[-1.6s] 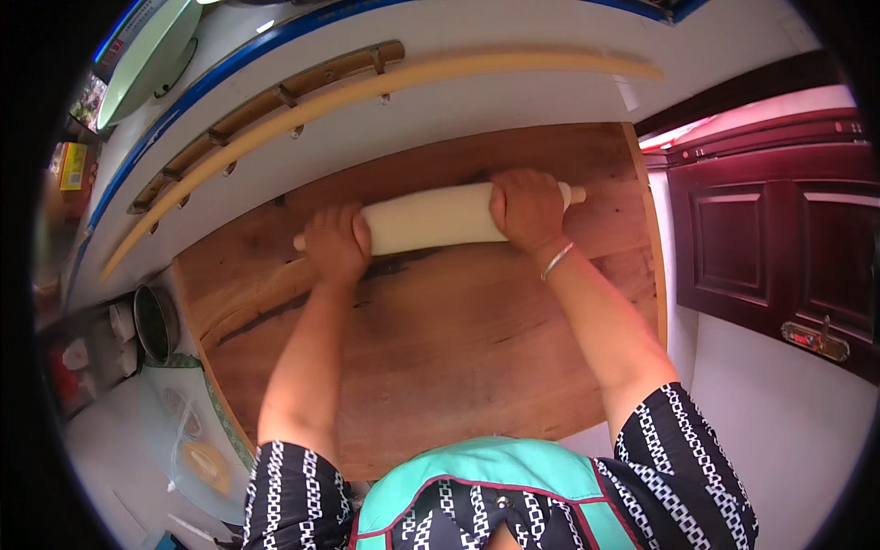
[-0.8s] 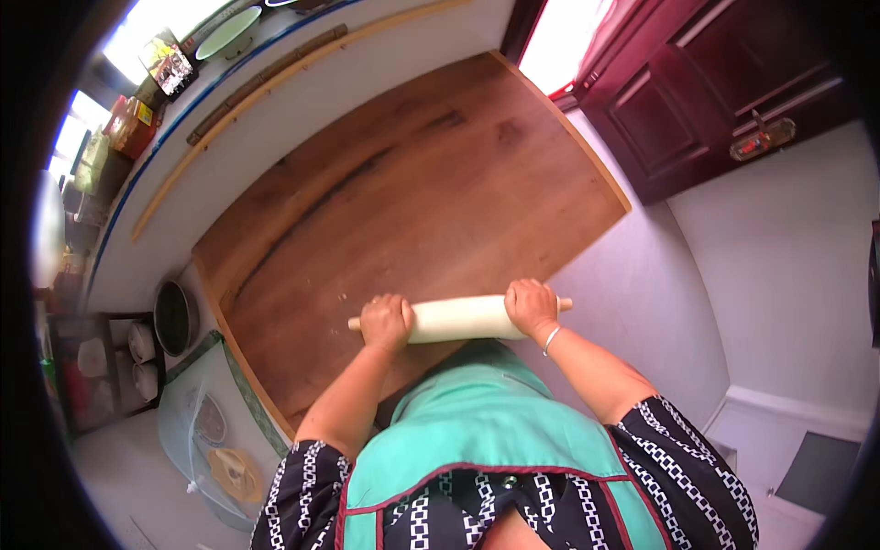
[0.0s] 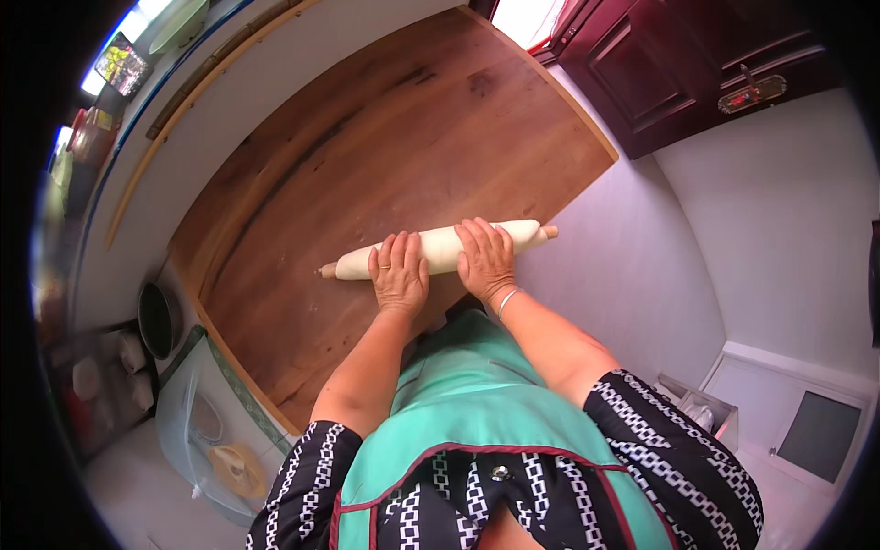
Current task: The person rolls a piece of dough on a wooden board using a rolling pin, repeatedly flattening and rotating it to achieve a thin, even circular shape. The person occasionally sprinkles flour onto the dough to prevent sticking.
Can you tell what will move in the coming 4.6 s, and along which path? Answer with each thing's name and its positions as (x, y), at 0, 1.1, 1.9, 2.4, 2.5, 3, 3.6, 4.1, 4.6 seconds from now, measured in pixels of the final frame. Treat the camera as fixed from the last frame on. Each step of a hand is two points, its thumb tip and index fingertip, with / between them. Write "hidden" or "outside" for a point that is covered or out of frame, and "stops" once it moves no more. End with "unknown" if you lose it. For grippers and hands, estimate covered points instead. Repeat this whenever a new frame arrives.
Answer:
wooden rolling pin: (440, 250) (409, 100) (341, 222) (339, 242) (340, 252) (378, 215) (403, 172) stops
pale dough sheet: (440, 250) (405, 111) (388, 169) stops
left hand: (420, 244)/(414, 232) (343, 61)/(339, 69) (287, 186)/(276, 179) (272, 244)/(263, 239) (274, 253)/(266, 246) (315, 254)/(287, 238) outside outside (353, 262)/(332, 251)
right hand: (462, 242)/(460, 223) (466, 62)/(472, 57) (416, 272)/(393, 242) (418, 251)/(401, 234) (419, 260)/(400, 244) (479, 201)/(457, 186) outside outside (358, 130)/(353, 132)

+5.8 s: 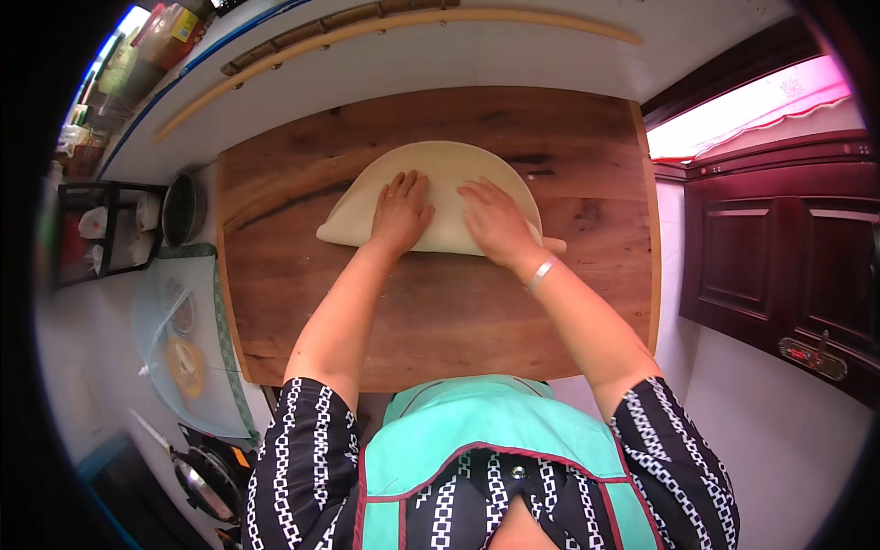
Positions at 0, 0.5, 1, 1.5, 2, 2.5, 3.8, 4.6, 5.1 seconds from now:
wooden rolling pin: (441, 241) (435, 286) (432, 304) (431, 303) (433, 305) (436, 306) (436, 305) (432, 257) (431, 194)
pale dough sheet: (439, 199) (436, 216) (434, 230) (436, 226) (439, 224) (439, 227) (439, 229) (435, 213) (435, 190)
left hand: (429, 206)/(421, 174) (423, 298)/(421, 260) (429, 310)/(422, 271) (395, 252)/(391, 220) (379, 248)/(389, 225) (382, 228)/(375, 223) (378, 220)/(366, 219) (387, 237)/(382, 216) (375, 186)/(372, 166)
right hand: (472, 211)/(468, 186) (437, 302)/(436, 261) (434, 318)/(437, 277) (430, 323)/(434, 281) unknown

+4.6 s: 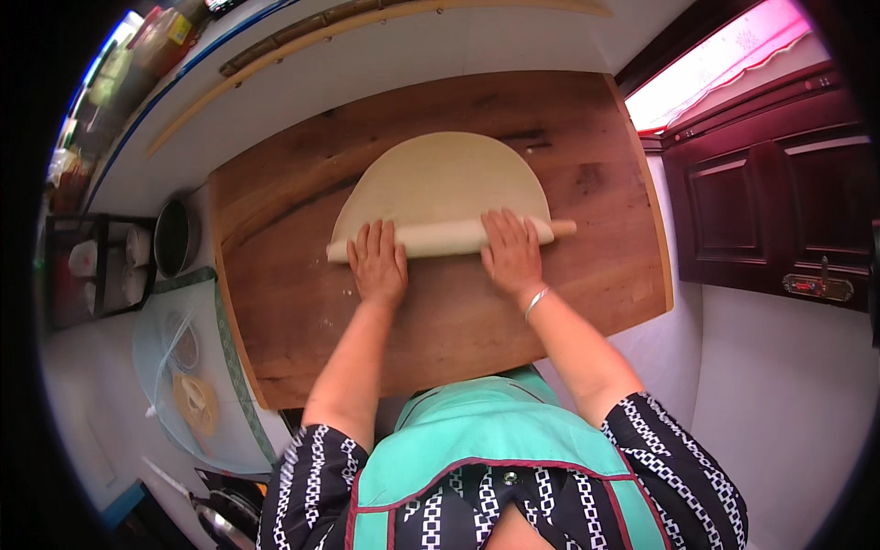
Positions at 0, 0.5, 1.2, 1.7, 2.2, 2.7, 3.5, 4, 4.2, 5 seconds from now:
wooden rolling pin: (451, 238) (443, 183) (440, 131) (442, 344) (422, 286) (407, 227) (381, 145) (461, 343) (466, 313) (459, 233)
pale dough sheet: (443, 201) (438, 172) (437, 131) (439, 345) (418, 287) (404, 227) (379, 145) (461, 343) (463, 313) (456, 232)
left hand: (399, 228)/(391, 208) (380, 180)/(374, 161) (380, 114)/(372, 127) (380, 328)/(378, 330) (391, 276)/(387, 273) (358, 231)/(354, 223) (315, 155)/(315, 167) (401, 315)/(394, 316) (426, 289)/(418, 286) (400, 218)/(394, 215)
right hand: (482, 236)/(483, 211) (490, 170)/(490, 145) (484, 97)/(495, 108) (480, 305)/(489, 308) (449, 260)/(450, 255) (438, 188)/(444, 190) (425, 104)/(440, 117) (526, 315)/(528, 316) (503, 293)/(506, 292) (512, 210)/(516, 214)

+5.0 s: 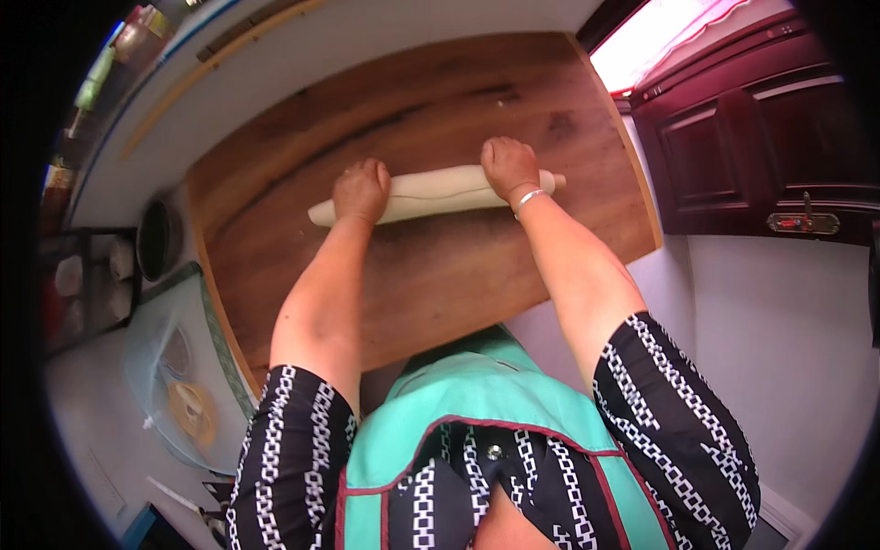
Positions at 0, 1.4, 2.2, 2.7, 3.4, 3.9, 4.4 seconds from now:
wooden rolling pin: (437, 192) (423, 141) (447, 244) (434, 176) (430, 146) (420, 89) (461, 302)
pale dough sheet: (435, 192) (419, 137) (443, 246) (429, 175) (427, 134) (417, 83) (458, 302)
left hand: (379, 185)/(373, 184) (369, 125)/(360, 137) (424, 238)/(417, 233) (391, 159)/(386, 162) (368, 136)/(360, 134) (368, 76)/(362, 85) (410, 271)/(404, 274)
right hand: (486, 165)/(490, 169) (466, 99)/(470, 112) (463, 231)/(468, 228) (471, 156)/(475, 159) (483, 123)/(482, 119) (459, 54)/(466, 64) (514, 270)/(516, 275)

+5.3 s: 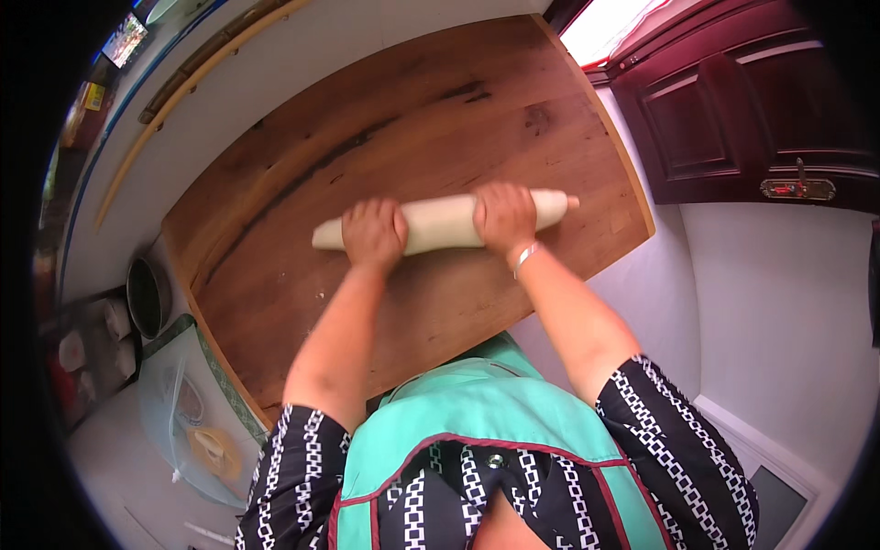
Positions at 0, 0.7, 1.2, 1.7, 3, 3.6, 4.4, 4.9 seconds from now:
wooden rolling pin: (444, 223) (434, 153) (397, 185) (328, 257) (385, 215) (410, 266) (421, 281) (369, 196)
pale dough sheet: (441, 223) (434, 147) (418, 153) (378, 199) (363, 170) (375, 202) (383, 209) (358, 175)
left hand: (395, 207)/(388, 208) (364, 135)/(358, 133) (341, 111)/(334, 111) (325, 241)/(309, 213) (354, 180)/(343, 158) (417, 280)/(403, 250) (428, 291)/(411, 264) (346, 203)/(334, 194)
right hand: (477, 199)/(481, 197) (505, 119)/(505, 114) (466, 237)/(459, 198) (398, 327)/(369, 305) (430, 144)/(420, 138) (425, 269)/(408, 240) (437, 289)/(420, 262) (382, 184)/(370, 155)

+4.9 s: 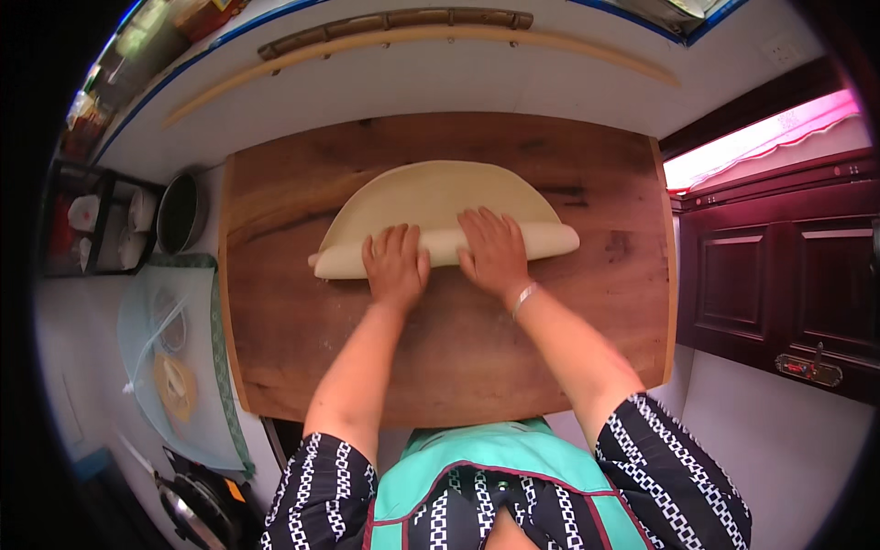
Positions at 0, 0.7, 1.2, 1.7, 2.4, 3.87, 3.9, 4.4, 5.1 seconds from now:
wooden rolling pin: (443, 247) (432, 162) (458, 319) (459, 366) (466, 268) (476, 291) (475, 310) (477, 367) (487, 260)
pale dough sheet: (444, 224) (432, 158) (462, 323) (460, 371) (467, 270) (477, 293) (476, 313) (479, 373) (488, 262)
left hand: (420, 244)/(413, 229) (374, 138)/(367, 142) (398, 301)/(389, 304) (451, 365)/(448, 354) (427, 241)/(423, 238) (428, 263)/(419, 267) (429, 284)/(420, 288) (468, 362)/(463, 350) (427, 247)/(423, 236)
right hand: (462, 245)/(464, 213) (475, 132)/(487, 141) (506, 307)/(512, 309) (464, 365)/(467, 359) (521, 247)/(523, 249) (525, 273)/(528, 278) (524, 294)/(528, 299) (497, 367)/(501, 360) (559, 261)/(560, 252)

